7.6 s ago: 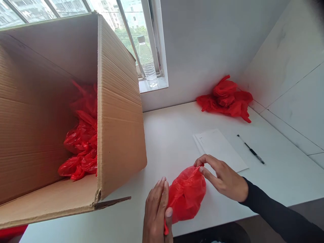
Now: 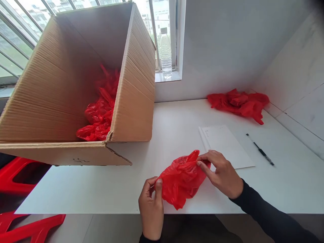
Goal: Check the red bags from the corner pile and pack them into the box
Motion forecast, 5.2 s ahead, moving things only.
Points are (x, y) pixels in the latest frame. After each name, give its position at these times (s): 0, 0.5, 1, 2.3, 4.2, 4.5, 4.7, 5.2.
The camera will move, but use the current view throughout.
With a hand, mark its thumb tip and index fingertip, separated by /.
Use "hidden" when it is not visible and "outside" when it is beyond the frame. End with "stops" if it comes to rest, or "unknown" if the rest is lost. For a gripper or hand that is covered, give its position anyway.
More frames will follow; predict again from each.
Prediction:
red plastic bag: (181, 179) (189, 183) (196, 180) (191, 183) (185, 193) (183, 192) (184, 192) (189, 189)
left hand: (160, 180)/(161, 182) (172, 174)/(174, 173) (170, 172)/(170, 162) (175, 178)/(162, 169) (167, 181)/(164, 182) (165, 179)/(163, 176) (167, 179)/(163, 181) (164, 177)/(160, 173)
right hand: (200, 162)/(199, 164) (201, 165)/(198, 164) (228, 160)/(228, 160) (208, 198)/(201, 200) (193, 183)/(187, 182) (185, 177)/(180, 174) (183, 173)/(182, 175) unknown

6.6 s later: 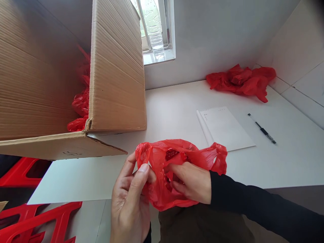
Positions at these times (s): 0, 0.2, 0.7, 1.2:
left hand: (149, 165)/(146, 157) (152, 165)/(148, 153) (153, 166)/(150, 154) (161, 168)/(154, 154)

